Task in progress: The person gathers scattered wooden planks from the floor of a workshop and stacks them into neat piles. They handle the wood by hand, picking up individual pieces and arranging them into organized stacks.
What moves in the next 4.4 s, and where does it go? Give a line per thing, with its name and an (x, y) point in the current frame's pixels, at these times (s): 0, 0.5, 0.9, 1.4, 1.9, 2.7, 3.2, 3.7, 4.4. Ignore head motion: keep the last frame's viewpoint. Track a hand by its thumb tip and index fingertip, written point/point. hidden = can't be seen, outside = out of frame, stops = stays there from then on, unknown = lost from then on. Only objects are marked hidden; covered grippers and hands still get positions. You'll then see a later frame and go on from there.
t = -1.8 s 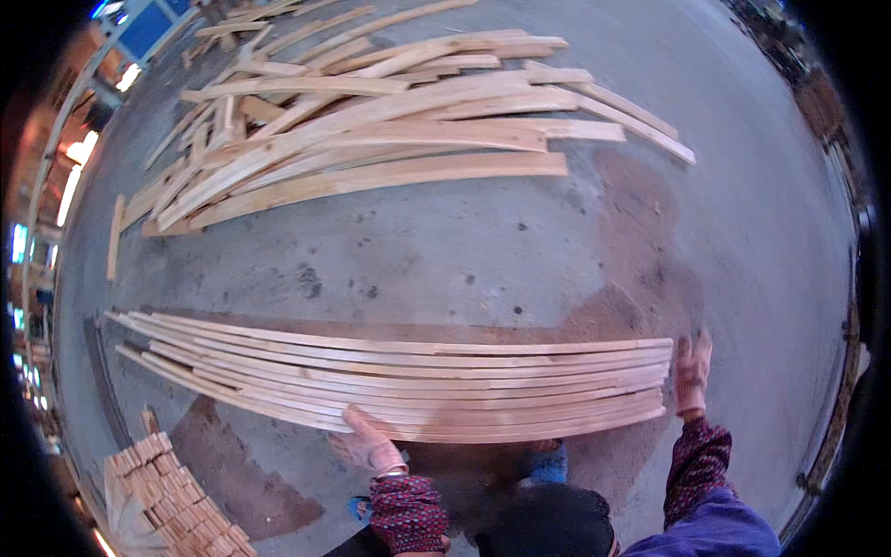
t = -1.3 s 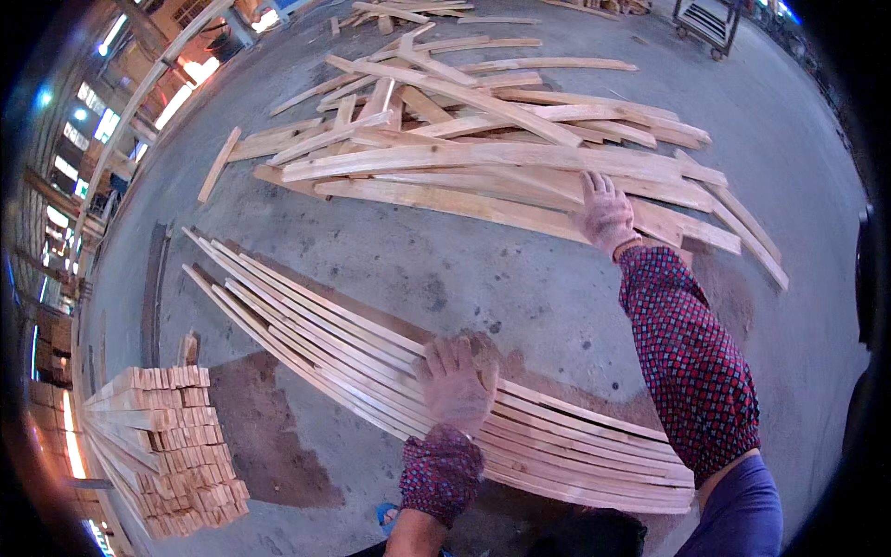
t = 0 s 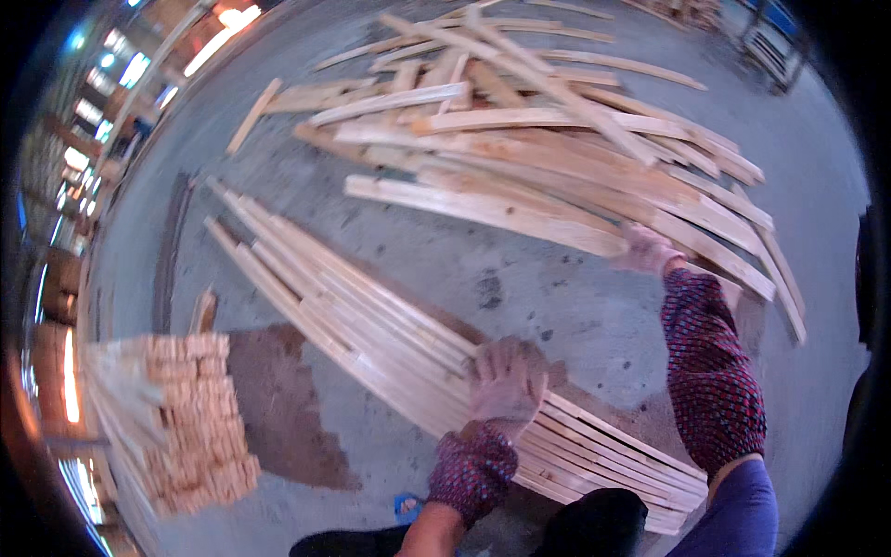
small bunch of wooden planks: (529, 220) (520, 272) (538, 309) (554, 312) (554, 312) (554, 312) (554, 312) (554, 312) (566, 318)
bunch of long wooden slats: (411, 397) (411, 397) (439, 403) (453, 413) (447, 416) (433, 414) (439, 419) (444, 439) (460, 420)
left hand: (540, 375)/(513, 343) (476, 362)/(447, 339) (359, 334)/(328, 333) (359, 330)/(342, 339) (347, 340)/(337, 342) (347, 339)/(325, 342) (330, 332)/(324, 339) (331, 337)/(317, 341) (448, 403)/(408, 403)
right hand: (611, 268)/(623, 238) (598, 356)/(610, 329) (601, 385)/(618, 344) (558, 483)/(565, 462) (557, 475)/(564, 460) (547, 484)/(558, 468) (550, 484)/(563, 469) (597, 414)/(600, 397) (599, 352)/(621, 319)

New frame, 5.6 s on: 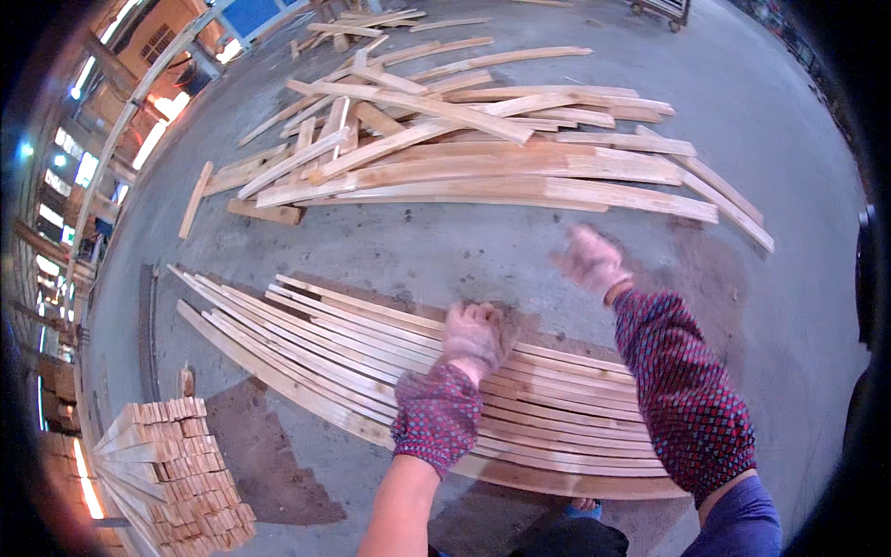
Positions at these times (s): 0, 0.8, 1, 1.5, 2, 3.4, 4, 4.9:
pair of pale wooden planks: (508, 189) (501, 192) (489, 207) (506, 292) (472, 322) (472, 322) hidden hidden
pale wooden plank: (494, 163) (494, 163) (494, 163) (494, 163) (494, 163) (455, 183) (427, 285) (450, 278)
left hand: (512, 328)/(496, 313) (525, 334)/(506, 338) (526, 331)/(508, 335) (526, 325)/(500, 282) (525, 329)/(502, 317) (530, 331)/(504, 298) (530, 325)/(503, 288) (525, 330)/(504, 305)
right hand: (554, 261)/(569, 233) (582, 215)/(583, 183) (589, 212)/(588, 200) (571, 318)/(577, 303) (569, 199)/(573, 180) (555, 198)/(545, 204) (569, 338)/(581, 331) (529, 190)/(532, 185)

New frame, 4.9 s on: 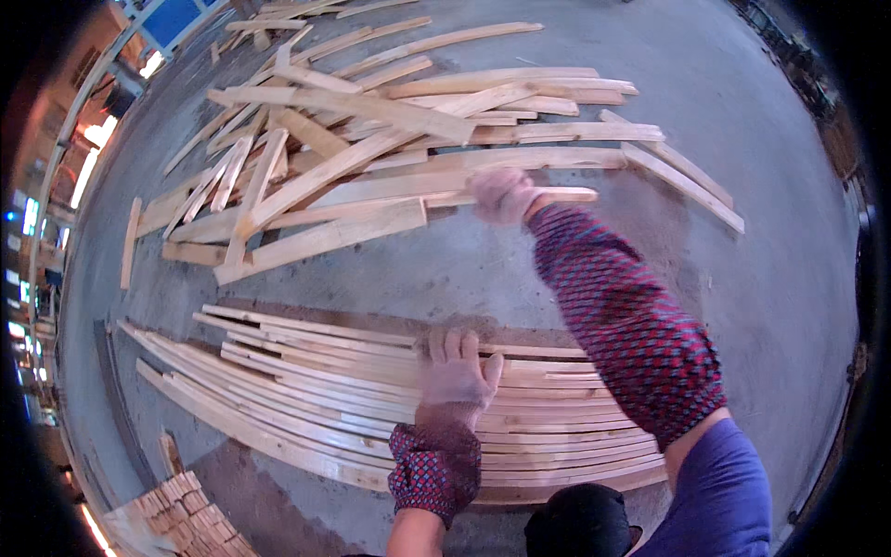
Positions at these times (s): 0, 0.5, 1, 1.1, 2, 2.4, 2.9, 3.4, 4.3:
pale wooden plank: (425, 201) (462, 266) (492, 331) (463, 338) (463, 338) (463, 338) (463, 338) hidden hidden
pale wooden plank: (383, 188) (383, 188) (383, 188) (383, 188) (427, 207) (417, 251) (503, 210) (494, 312) (458, 328)
left hand: (497, 358)/(472, 334) (499, 354)/(471, 328) (507, 356)/(482, 323) (497, 361)/(471, 330) (503, 359)/(477, 326) (501, 359)/(473, 327) (499, 359)/(473, 327) (504, 354)/(475, 325) (475, 343)/(445, 315)
right hand: (483, 198)/(486, 191) (621, 274)/(623, 275) (593, 314)/(591, 301) (558, 268)/(556, 250) (467, 230)/(479, 204) (460, 267)/(475, 242) (561, 225)/(566, 205) (539, 325)/(536, 303) (486, 262)/(488, 242)

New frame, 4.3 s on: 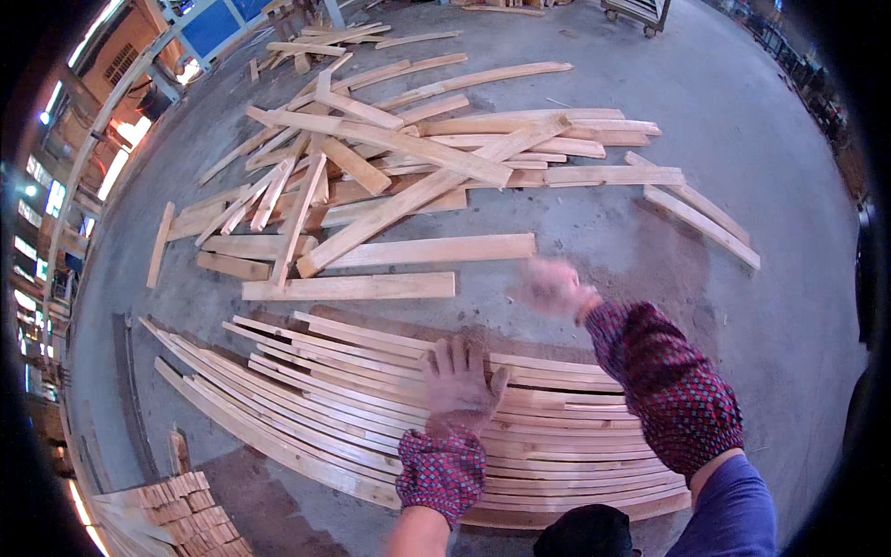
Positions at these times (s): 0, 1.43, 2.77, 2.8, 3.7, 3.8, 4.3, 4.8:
long pale wooden plank: (390, 139) (491, 326) (435, 325) (435, 325) hidden hidden hidden hidden
long pale wooden plank: (432, 187) (432, 187) (438, 199) (443, 201) (521, 320) (519, 322) (512, 301) (512, 301)
left hand: (510, 370)/(483, 341) (503, 360)/(471, 328) (513, 365)/(498, 338) (515, 364)/(501, 337) (475, 368)/(461, 338) (472, 386)/(456, 356) (435, 421)/(404, 397) (456, 412)/(429, 383)
right hand: (525, 293)/(527, 274) (686, 354)/(685, 347) (472, 187)/(467, 175) (479, 192)/(476, 180) (524, 351)/(545, 330) (533, 364)/(554, 326) (732, 367)/(723, 357) (709, 373)/(687, 361)

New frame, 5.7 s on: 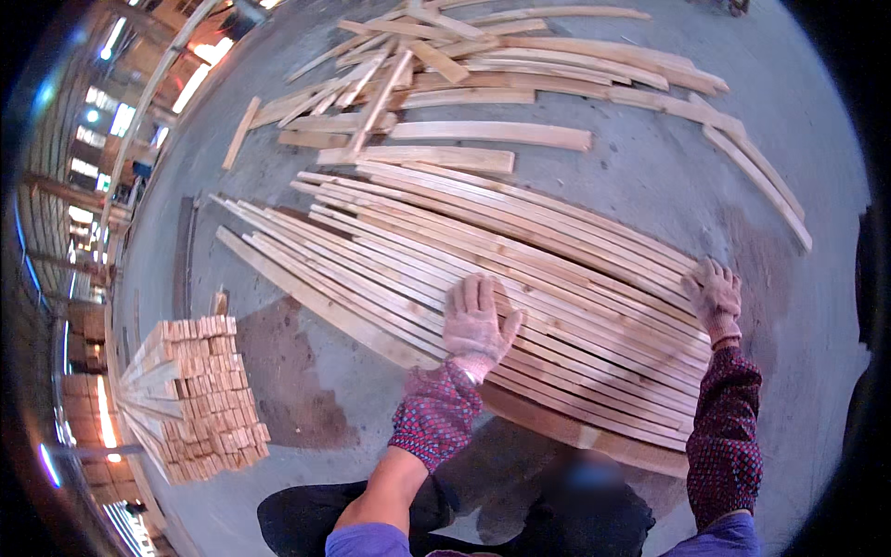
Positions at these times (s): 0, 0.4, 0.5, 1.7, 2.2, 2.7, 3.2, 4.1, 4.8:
wide bundle of wooden planks: (536, 251) (519, 241) (519, 241) (488, 215) (483, 200) (448, 193) (418, 159) (441, 214) (368, 183)
left hand: (517, 312)/(488, 277) (401, 249)/(377, 247) (379, 243)/(350, 241) (475, 242)/(445, 256) (477, 241)/(451, 253) (465, 235)/(482, 228) (472, 228)/(486, 222) (506, 252)/(513, 275) (248, 477)/(255, 479)
right hand: (691, 279)/(708, 258) (669, 275)/(689, 245) (654, 274)/(675, 240) (539, 195)/(559, 198) (523, 197)/(553, 195) (550, 195)/(576, 189) (578, 172)/(606, 163) (539, 221)/(564, 186) (506, 459)/(575, 419)

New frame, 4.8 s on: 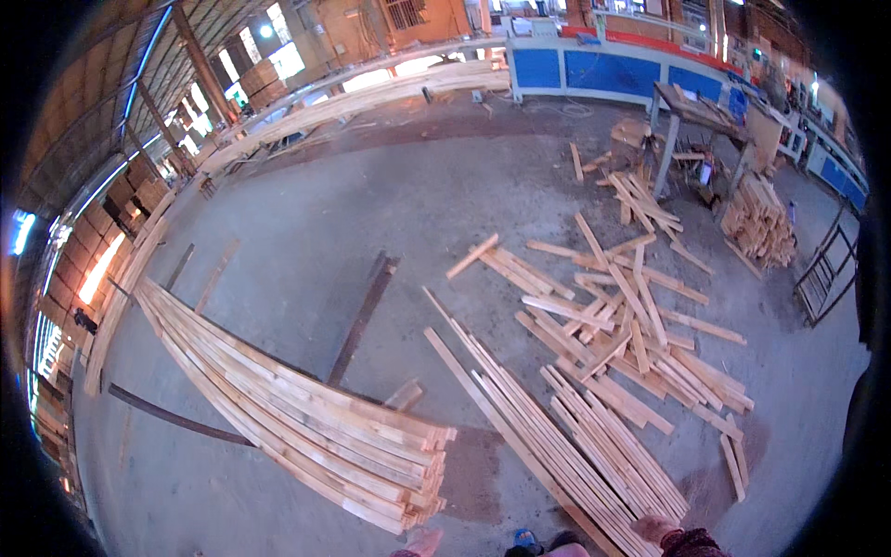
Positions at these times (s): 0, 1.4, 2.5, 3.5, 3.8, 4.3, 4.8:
left hand: (446, 533)/(435, 533) (241, 262)/(234, 265) (168, 160)/(158, 166) (221, 227)/(218, 231) (221, 196)/(219, 200) (230, 181)/(231, 186) (234, 190)/(236, 194)
right hand: (631, 529)/(639, 526) (400, 258)/(411, 263) (264, 208)/(272, 211) (251, 179)/(253, 182) (262, 182)/(261, 184) (244, 172)/(249, 173) (252, 184)/(256, 184)

